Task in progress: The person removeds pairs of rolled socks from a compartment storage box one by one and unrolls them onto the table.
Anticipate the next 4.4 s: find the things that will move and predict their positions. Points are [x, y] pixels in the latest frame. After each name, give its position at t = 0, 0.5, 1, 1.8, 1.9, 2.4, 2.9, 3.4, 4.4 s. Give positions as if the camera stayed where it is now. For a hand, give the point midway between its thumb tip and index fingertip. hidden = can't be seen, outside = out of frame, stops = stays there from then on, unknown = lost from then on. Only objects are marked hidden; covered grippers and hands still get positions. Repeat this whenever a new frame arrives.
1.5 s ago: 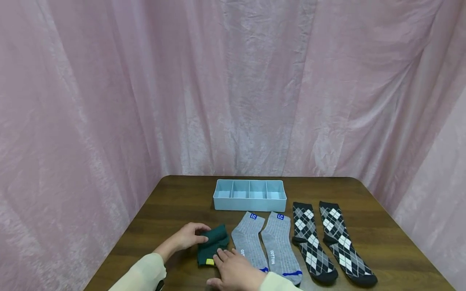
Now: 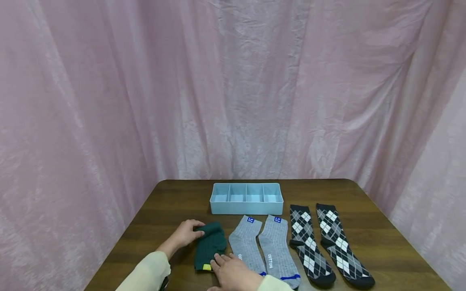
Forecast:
dark green sock with yellow marks: [210, 244] [211, 243] [210, 241] [209, 239] [209, 239] [208, 238] [209, 237] [209, 237] [200, 236]
left hand: [203, 228] [203, 227] [200, 221] [197, 217] [196, 215] [197, 212] [196, 211] [198, 214] [181, 232]
right hand: [207, 275] [207, 275] [207, 275] [208, 275] [208, 275] [209, 275] [209, 274] [209, 274] [214, 255]

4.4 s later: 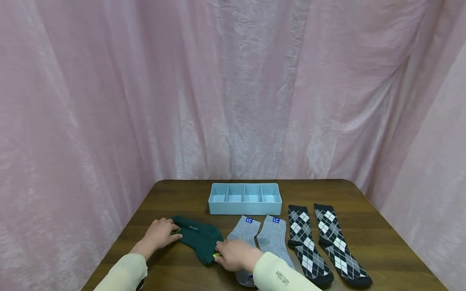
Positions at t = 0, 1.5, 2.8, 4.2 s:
dark green sock with yellow marks: [198, 237] [195, 233] [196, 238] [213, 247]
dark green sock with yellow marks: hidden hidden [197, 243] [215, 255]
left hand: [179, 232] [168, 240] [177, 253] [207, 260]
right hand: [212, 255] [209, 250] [212, 239] [218, 238]

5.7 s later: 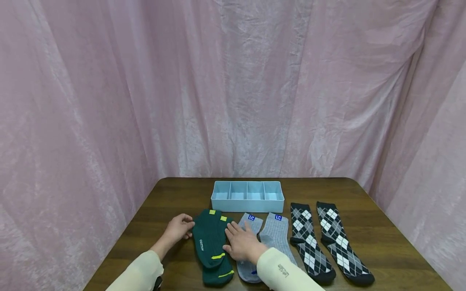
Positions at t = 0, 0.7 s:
dark green sock with yellow marks: [208, 239] [190, 240]
left hand: [192, 221] [177, 231]

